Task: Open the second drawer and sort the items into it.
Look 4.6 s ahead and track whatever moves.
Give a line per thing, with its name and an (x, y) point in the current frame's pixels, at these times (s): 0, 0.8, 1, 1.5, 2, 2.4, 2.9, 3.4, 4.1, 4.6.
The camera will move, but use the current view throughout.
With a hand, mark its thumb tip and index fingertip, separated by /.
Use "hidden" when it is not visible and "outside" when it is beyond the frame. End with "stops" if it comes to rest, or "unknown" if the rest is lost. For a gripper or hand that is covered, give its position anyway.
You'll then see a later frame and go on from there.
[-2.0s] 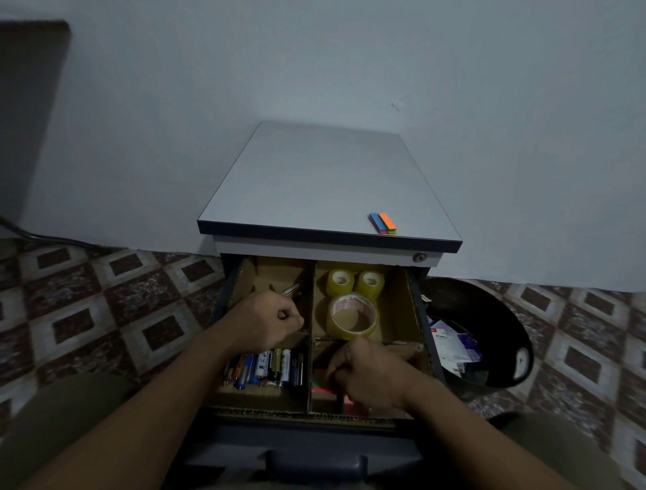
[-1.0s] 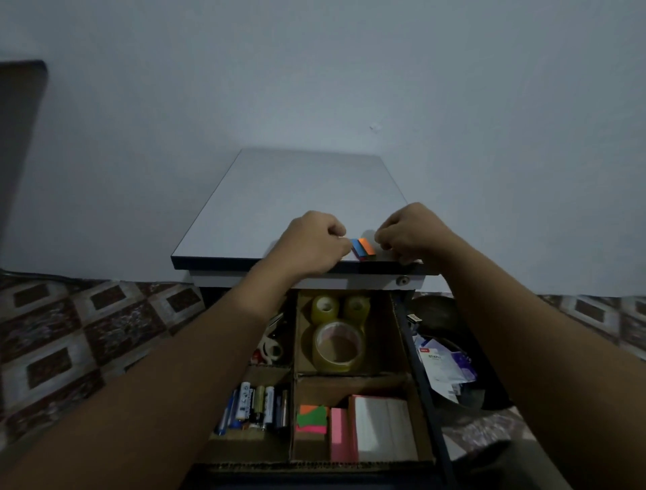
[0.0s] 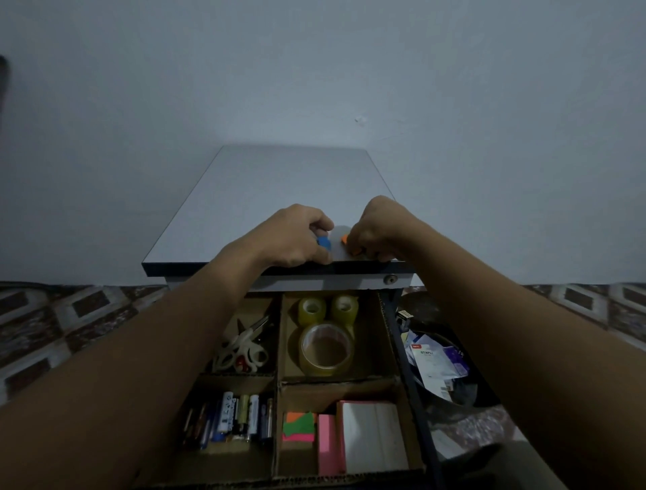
blue sticky note tabs: (323, 242) (303, 247) (309, 247) (323, 248) (326, 253) (335, 238) (327, 239) (324, 245) (290, 239) (230, 266)
orange and yellow sticky note tabs: (345, 240) (347, 232) (349, 233) (351, 233) (352, 233) (352, 236) (341, 237) (334, 242) (327, 248) (297, 412)
left hand: (332, 257)/(333, 223) (305, 247)/(290, 248) (303, 245)/(291, 241) (326, 245)/(319, 247) (327, 251)/(316, 246) (323, 240)/(326, 235) (322, 234)/(325, 228) (317, 238)/(325, 232) (277, 236)/(287, 231) (219, 268)/(225, 261)
right hand: (349, 246)/(361, 244) (343, 229)/(354, 230) (347, 229)/(354, 226) (351, 227)/(362, 231) (352, 227)/(364, 230) (355, 231)/(364, 235) (340, 233)/(348, 237) (337, 238)/(338, 235) (331, 248)/(337, 242) (305, 412)/(310, 415)

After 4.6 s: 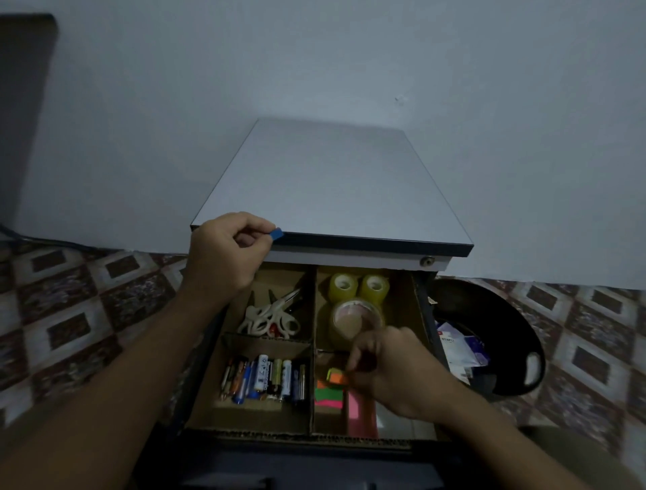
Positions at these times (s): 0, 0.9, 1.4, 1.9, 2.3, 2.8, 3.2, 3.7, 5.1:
blue sticky note tabs: (276, 233) (289, 258) (289, 260) (288, 261) (289, 262) (290, 264) (311, 278) (341, 328) hidden
orange and yellow sticky note tabs: (336, 377) hidden hidden hidden hidden hidden (327, 410) stops
left hand: (266, 234)/(272, 228) (281, 258)/(285, 250) (280, 260)/(285, 253) (280, 262)/(284, 255) (280, 262)/(285, 256) (283, 266)/(286, 259) (304, 280)/(307, 273) (338, 331)/(338, 307) (312, 296)/(315, 299)
right hand: (343, 378)/(349, 381) (327, 396)/(333, 384) (329, 392)/(332, 376) (337, 412)/(328, 424) (341, 414)/(332, 424) (338, 411)/(317, 421) (348, 378)/(334, 383) (349, 323)/(347, 319) (330, 401)/(328, 411)

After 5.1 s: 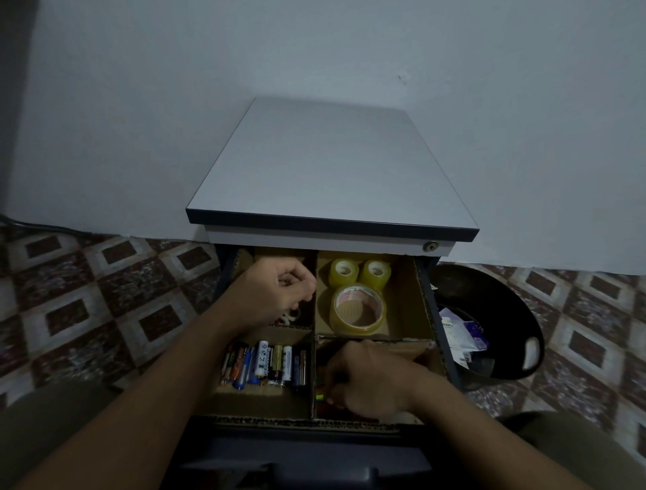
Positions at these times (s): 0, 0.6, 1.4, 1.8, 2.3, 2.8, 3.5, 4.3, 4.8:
gray drawer with cardboard dividers: (314, 357) (314, 357) (314, 357) (314, 357) (314, 357) (316, 365) (318, 358) (323, 314) (325, 305)
left hand: (312, 282)/(315, 285) (314, 286)/(316, 289) (311, 291)/(313, 293) (308, 295)/(310, 297) (317, 331)/(320, 288) (249, 487)/(303, 337) (258, 446)/(314, 317) (281, 330)/(276, 257) (290, 308)/(290, 340)
right hand: (331, 387)/(329, 397) (330, 398)/(327, 401) (350, 372)/(336, 384) (344, 347)/(332, 358) (352, 357)/(338, 329) outside/(353, 355) (372, 452)/(362, 334) (373, 338)/(389, 302) (373, 323)/(366, 341)

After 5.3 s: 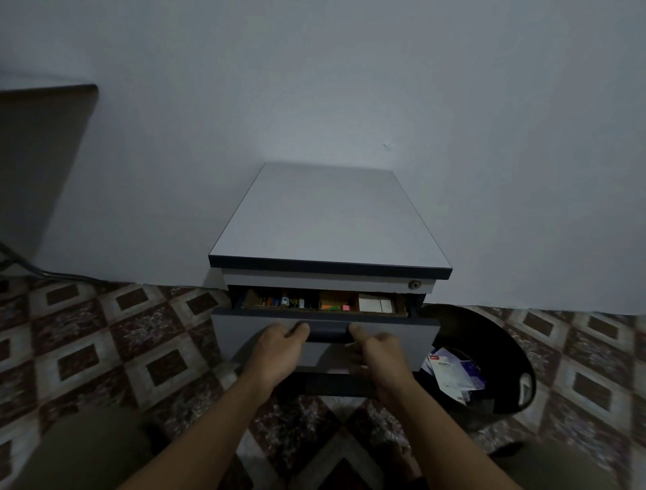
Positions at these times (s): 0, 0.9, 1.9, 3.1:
gray drawer with cardboard dividers: (325, 327) (324, 312) stops
left hand: (304, 317)/(301, 340) (306, 294)/(301, 318) (299, 294)/(294, 295) (305, 292)/(296, 236)
right hand: (352, 325)/(353, 339) (348, 299)/(345, 320) (348, 300)/(350, 303) (346, 291)/(359, 238)

